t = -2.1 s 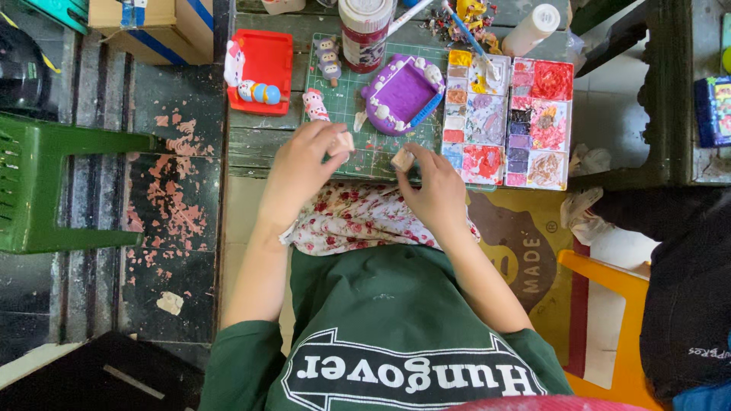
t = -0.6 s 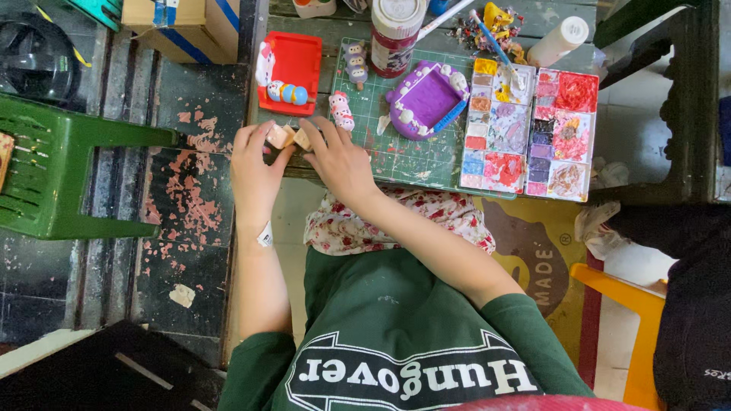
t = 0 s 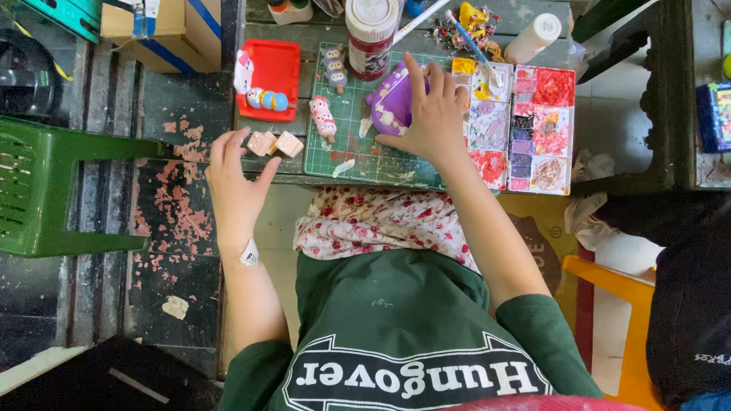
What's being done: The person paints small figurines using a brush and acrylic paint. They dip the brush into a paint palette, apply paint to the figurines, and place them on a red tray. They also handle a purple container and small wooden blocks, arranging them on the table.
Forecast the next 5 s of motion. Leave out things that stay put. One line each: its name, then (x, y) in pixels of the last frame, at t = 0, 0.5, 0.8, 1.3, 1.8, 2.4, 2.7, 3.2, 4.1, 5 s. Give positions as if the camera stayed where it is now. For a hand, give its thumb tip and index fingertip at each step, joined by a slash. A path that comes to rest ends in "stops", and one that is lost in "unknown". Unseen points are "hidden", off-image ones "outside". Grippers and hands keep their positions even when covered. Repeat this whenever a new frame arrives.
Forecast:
purple clay container: (402, 100) (390, 146) (390, 149) (402, 147) stops
white paint bottle: (531, 40) (531, 40) (531, 40) (531, 40) (532, 56) (479, 157) (475, 190) (429, 109) (384, 128) (373, 169)
white bottle cap: (547, 26) (547, 26) (547, 26) (547, 26) (568, 55) (589, 177) (585, 224) (566, 128) (517, 22) (517, 22)
blue-handled paint tool: (472, 43) (472, 43) (472, 43) (472, 43) (472, 43) (472, 43) (472, 43) (472, 43) (462, 38) (551, 92)
left hand: (277, 162)/(247, 130) (278, 158)/(251, 133) (317, 160)/(313, 148) (338, 120)/(330, 120) (414, 148)/(408, 112) (443, 158)/(463, 142) (456, 182)/(476, 172) (426, 134)/(438, 100) (381, 153)/(382, 114) (376, 191)/(365, 150)
right hand: (381, 141)/(410, 54) (362, 173)/(400, 106) (352, 179)/(408, 117) (535, 55)/(566, 27) (569, 60)/(566, 52) (593, 186)/(585, 184) (600, 221)/(577, 221) (572, 129)/(569, 122) (454, 63)/(470, 57) (558, 97)/(551, 87)

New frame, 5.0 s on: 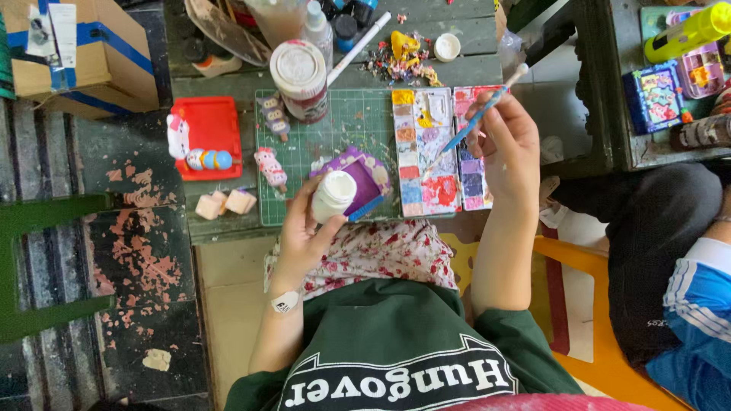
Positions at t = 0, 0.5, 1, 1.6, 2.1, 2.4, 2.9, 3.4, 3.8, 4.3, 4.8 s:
white paint bottle: (332, 196) (328, 173) (365, 109) stops
blue-handled paint tool: (480, 116) (499, 176) (503, 195) (497, 180) (428, 214) (430, 226) (391, 237) (389, 234) (388, 237) (392, 238) (428, 234)
floral cloth: (371, 253) (371, 253) (371, 253) (351, 235) (306, 246) (351, 246) (348, 238) (345, 238) (343, 237) (346, 237) (354, 241)
left hand: (339, 217)/(322, 178) (342, 191)/(312, 159) (374, 120)/(357, 91) (286, 224)/(272, 213) (163, 273)/(160, 273) (297, 252)/(288, 239) (344, 252)/(346, 245) (352, 245)/(349, 236) (351, 252)/(355, 240) (349, 254)/(353, 245) (342, 252)/(340, 243)
right hand: (490, 109)/(483, 100) (504, 168)/(504, 162) (520, 193)/(524, 191) (523, 178)/(523, 180) (451, 206)/(457, 204) (447, 221)/(454, 217) (407, 235)/(407, 230) (404, 230)/(400, 228) (407, 231)/(403, 231) (410, 230)/(407, 230) (450, 228)/(450, 224)

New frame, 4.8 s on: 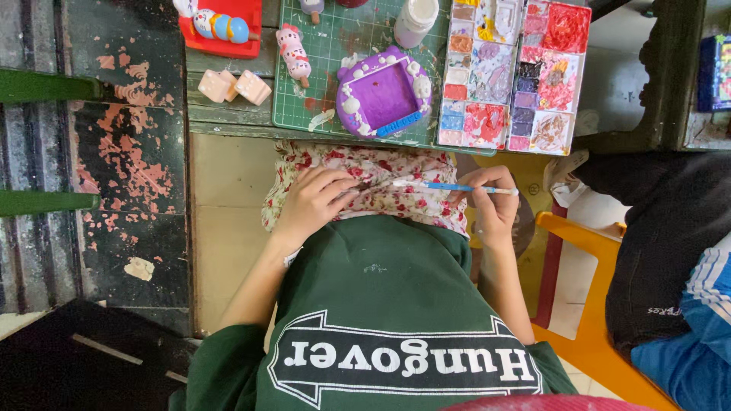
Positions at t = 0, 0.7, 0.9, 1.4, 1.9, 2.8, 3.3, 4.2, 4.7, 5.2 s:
white paint bottle: (416, 21) (416, 21) (416, 21) (419, 40) (386, 104) (385, 114) (381, 102) (350, 122) stops
blue-handled paint tool: (455, 187) (490, 165) (494, 161) (524, 124) (440, 181) (468, 156) (515, 145) (500, 102) stops
floral cloth: (368, 183) (393, 191) stops
left hand: (351, 194)/(350, 183) (389, 78)/(374, 30) (413, 59)/outside (419, 60)/(415, 17) (398, 126)/(383, 92) (399, 134)/(385, 106) (383, 124)/(378, 92) (360, 139)/(341, 109) (362, 141)/(342, 112) (363, 145)/(344, 113)
right hand: (476, 187)/(476, 183) (523, 156)/(510, 159) (530, 154)/(518, 152) (545, 147)/(562, 141) (448, 198)/(463, 199) (499, 164)/(505, 156) (556, 156)/(556, 154) (514, 115)/(524, 112) (518, 115)/(528, 111) (518, 120)/(529, 113)

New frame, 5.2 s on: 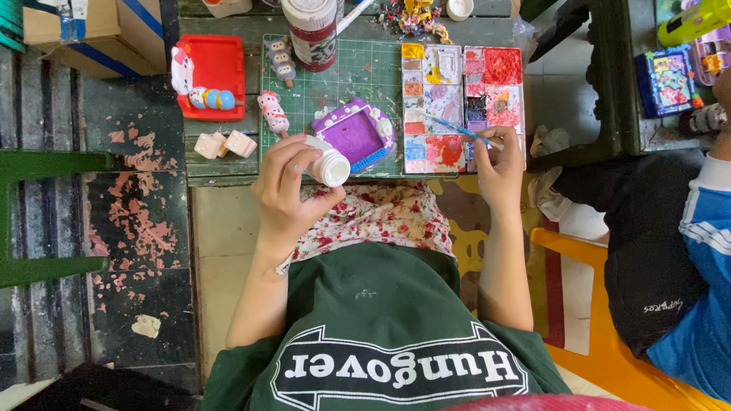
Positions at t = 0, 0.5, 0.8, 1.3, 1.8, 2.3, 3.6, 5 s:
white paint bottle: (326, 163) (325, 162) (327, 162) (344, 167) (337, 164) (332, 157) (321, 156) (441, 155)
blue-handled paint tool: (461, 130) (465, 130) (469, 125) (428, 198) (428, 194) (410, 195) (456, 157) (457, 131)
left hand: (339, 178)/(315, 153) (336, 175)/(316, 153) (337, 177)/(319, 151) (355, 183)/(336, 155) (344, 178)/(329, 149) (339, 177)/(340, 160) (330, 173)/(317, 154) (444, 171)/(434, 139)
right hand: (478, 143)/(487, 136) (485, 142)/(493, 135) (490, 140)/(496, 135) (456, 202)/(468, 199) (462, 204)/(470, 206) (435, 211)/(445, 209) (486, 169)/(481, 165) (466, 171)/(471, 167)

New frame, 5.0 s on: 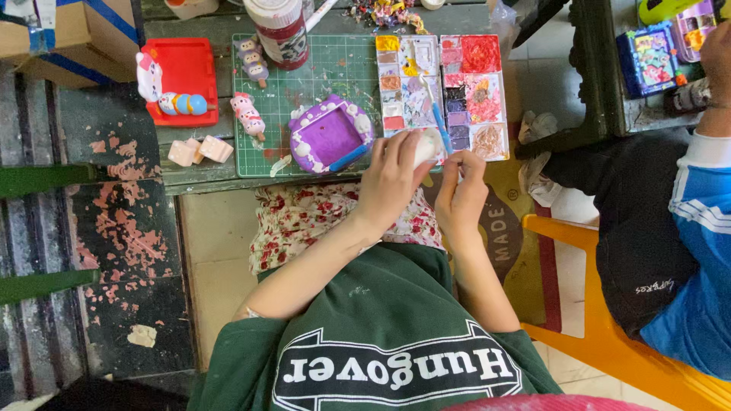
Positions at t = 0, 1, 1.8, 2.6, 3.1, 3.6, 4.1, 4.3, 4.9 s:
white paint bottle: (425, 147) (410, 146) (408, 147) (405, 150) (404, 149) (404, 149) (403, 149) (403, 150) (371, 161)
blue-handled paint tool: (440, 122) (423, 130) (421, 133) (418, 136) (418, 135) (418, 134) (417, 133) (416, 135) (466, 132)
left hand: (429, 163)/(416, 131) (420, 156)/(399, 132) (417, 156)/(396, 132) (415, 157)/(393, 133) (416, 157)/(392, 134) (415, 157)/(391, 133) (416, 158)/(392, 133) (415, 157)/(393, 134) (368, 165)/(349, 144)
right hand: (451, 162)/(455, 158) (439, 167)/(443, 162) (436, 167)/(441, 159) (436, 166)/(439, 160) (436, 166)/(439, 160) (435, 165)/(438, 161) (435, 164)/(438, 158) (434, 165)/(437, 159) (496, 160)/(491, 157)

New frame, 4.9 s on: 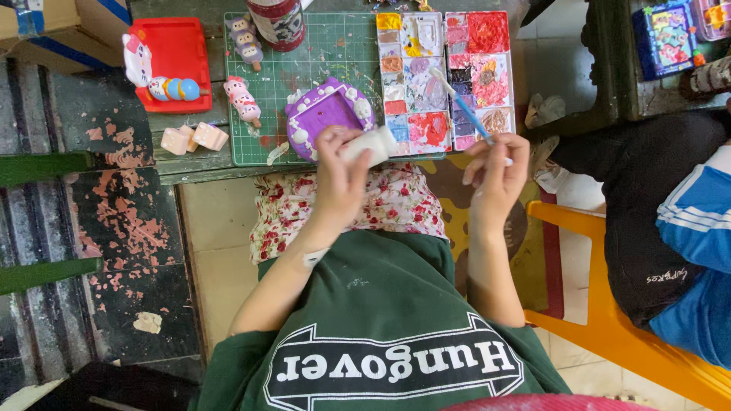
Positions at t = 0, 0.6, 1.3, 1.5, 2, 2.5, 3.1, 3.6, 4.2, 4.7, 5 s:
white paint bottle: (370, 147) (298, 151) (313, 158) (315, 156) (317, 161) (311, 160) (323, 170) (307, 165) (286, 163) (294, 165) (295, 164)
blue-handled paint tool: (469, 115) (468, 121) (430, 170) (411, 178) (402, 182) (427, 179) (425, 170) (504, 126) (494, 26) (453, 11) (436, 14)
left hand: (366, 151)/(347, 130) (319, 165)/(295, 133) (322, 170)/(304, 135) (325, 173)/(304, 133) (328, 180)/(306, 134) (326, 177)/(302, 134) (324, 183)/(315, 148) (329, 181)/(295, 142) (307, 180)/(267, 139) (317, 185)/(275, 139) (317, 185)/(276, 138)
right hand: (501, 145)/(495, 141) (512, 142)/(502, 137) (475, 196)/(477, 187) (461, 192)/(457, 185) (443, 197)/(439, 190) (477, 193)/(475, 189) (479, 164)/(467, 163) (503, 127)/(508, 132) (518, 31)/(520, 12) (477, 4)/outside (456, 5)/outside

